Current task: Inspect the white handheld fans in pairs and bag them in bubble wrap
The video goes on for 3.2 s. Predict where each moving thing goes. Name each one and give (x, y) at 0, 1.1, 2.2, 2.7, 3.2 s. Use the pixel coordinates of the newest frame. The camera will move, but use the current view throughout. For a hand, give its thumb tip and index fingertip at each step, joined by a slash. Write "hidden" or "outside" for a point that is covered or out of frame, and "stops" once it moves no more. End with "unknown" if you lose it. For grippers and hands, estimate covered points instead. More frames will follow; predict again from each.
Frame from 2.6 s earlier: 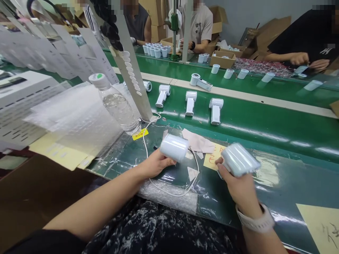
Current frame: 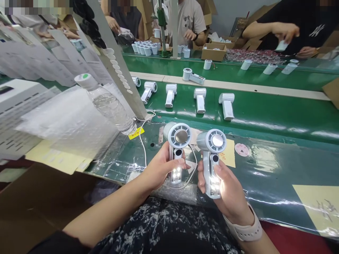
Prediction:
white handheld fan: (177, 150) (185, 166) (192, 162) stops
white handheld fan: (212, 160) (216, 173) (220, 166) (218, 168) (217, 166)
left hand: (189, 161)/(181, 150) (189, 171)/(193, 169) (193, 162)/(196, 153) (194, 165)/(195, 156) (194, 164)/(191, 157)
right hand: (213, 162)/(203, 168) (222, 159)/(210, 173) (232, 158)/(226, 146) (227, 161)/(228, 149) (228, 157)/(221, 149)

